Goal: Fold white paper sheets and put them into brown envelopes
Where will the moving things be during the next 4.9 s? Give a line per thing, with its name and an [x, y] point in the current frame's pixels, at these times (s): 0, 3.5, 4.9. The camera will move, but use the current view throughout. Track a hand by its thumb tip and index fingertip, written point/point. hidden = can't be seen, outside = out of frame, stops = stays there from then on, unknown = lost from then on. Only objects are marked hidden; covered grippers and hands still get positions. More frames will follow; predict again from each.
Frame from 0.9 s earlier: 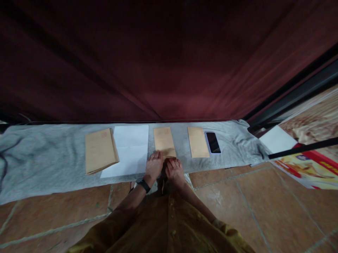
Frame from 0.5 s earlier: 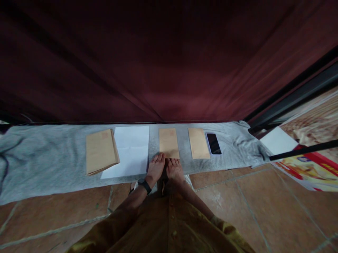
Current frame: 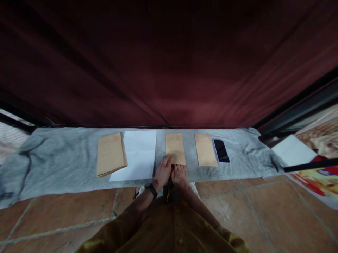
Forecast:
brown envelope: [175, 149] [179, 155] [173, 162]
left hand: [168, 168]/[173, 158] [173, 153]/[172, 154] [163, 147]/[176, 144]
right hand: [173, 171]/[172, 165] [176, 172]/[173, 168] [173, 183]/[175, 181]

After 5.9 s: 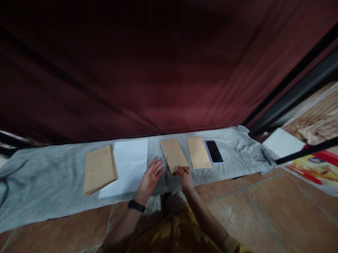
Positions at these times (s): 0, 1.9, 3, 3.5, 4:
brown envelope: [174, 155] [175, 158] [173, 157] [131, 166] [85, 179]
right hand: [179, 166]/[179, 172] [143, 160]/[148, 156] [180, 160]/[182, 159] [148, 166]/[148, 169] [142, 170]/[149, 165]

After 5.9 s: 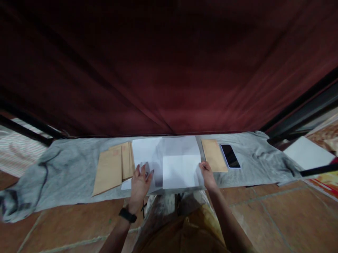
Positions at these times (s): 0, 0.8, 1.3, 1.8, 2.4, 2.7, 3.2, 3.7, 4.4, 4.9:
white paper sheet: [182, 162] [190, 171] [190, 170] [190, 166] [199, 136] [190, 150] [185, 165] stops
left hand: [150, 174]/[146, 167] [128, 168]/[127, 161] [159, 166]/[159, 163] [178, 155]/[176, 153] [178, 144]/[178, 142] [171, 166]/[178, 158] [167, 177]/[177, 170] [175, 179]/[183, 173] [186, 190]/[185, 173] [169, 188]/[179, 180]
right hand: [199, 164]/[200, 167] [207, 170]/[205, 169] [207, 163]/[205, 161] [209, 162]/[206, 161] [213, 147]/[214, 144] [203, 161]/[204, 159] [202, 186]/[196, 174] [201, 189]/[196, 177] [201, 189]/[196, 177] [204, 187]/[199, 180]

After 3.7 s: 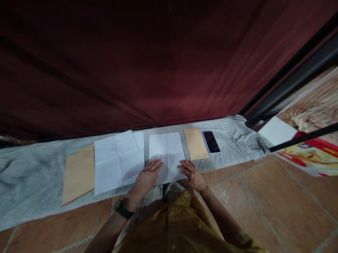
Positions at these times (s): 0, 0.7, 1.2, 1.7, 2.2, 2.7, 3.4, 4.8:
white paper sheet: [167, 157] [167, 156] [168, 157] [168, 154] [168, 151] [168, 149] stops
left hand: [157, 173]/[165, 166] [169, 181]/[167, 166] [151, 182]/[161, 174] [154, 171]/[156, 171] [154, 157]/[151, 158] [154, 153]/[151, 154] [152, 156]/[152, 151] [153, 153]/[150, 148]
right hand: [183, 178]/[178, 168] [184, 178]/[179, 167] [187, 176]/[181, 170] [187, 168]/[185, 170] [185, 156]/[185, 159] [183, 151]/[185, 153] [184, 148]/[183, 150] [183, 148]/[185, 150]

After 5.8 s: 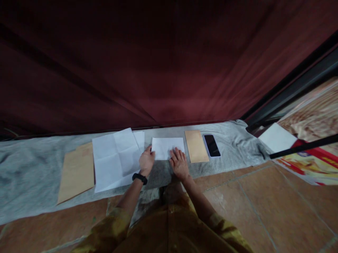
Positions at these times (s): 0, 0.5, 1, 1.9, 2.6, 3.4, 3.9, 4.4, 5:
white paper sheet: [168, 149] [167, 149] [168, 149] [168, 148] [166, 148] [170, 151] [168, 159] stops
left hand: [153, 152]/[152, 147] [149, 166]/[144, 157] [140, 181]/[139, 171] [168, 166]/[165, 156] [165, 168]/[164, 158] [162, 169]/[162, 158] [162, 179]/[168, 170] [150, 176]/[158, 164] [159, 178]/[163, 175]
right hand: [171, 160]/[171, 151] [169, 162]/[170, 153] [170, 162]/[170, 153] [170, 162]/[169, 154] [177, 147]/[178, 140] [184, 147]/[183, 150] [183, 168]/[180, 161] [183, 175]/[175, 171] [180, 176]/[176, 173]

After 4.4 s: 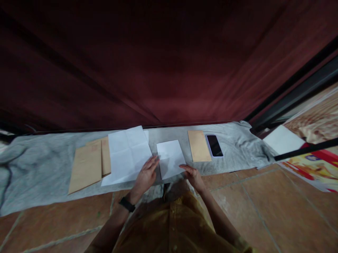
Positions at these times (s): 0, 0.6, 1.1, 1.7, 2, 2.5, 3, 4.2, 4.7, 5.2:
white paper sheet: [172, 159] [172, 158] [172, 155] [172, 155] [172, 155] [172, 154] [172, 154] stops
left hand: [153, 172]/[161, 161] [162, 175]/[165, 173] [161, 164]/[161, 166] [162, 162]/[160, 157] [167, 174]/[167, 163] [172, 179]/[171, 166] [173, 175]/[170, 163] [173, 173]/[173, 161] stops
right hand: [185, 173]/[178, 168] [183, 173]/[179, 171] [183, 164]/[183, 165] [183, 162]/[184, 162] [183, 161]/[184, 162] [183, 160]/[184, 161] [183, 158]/[185, 160] stops

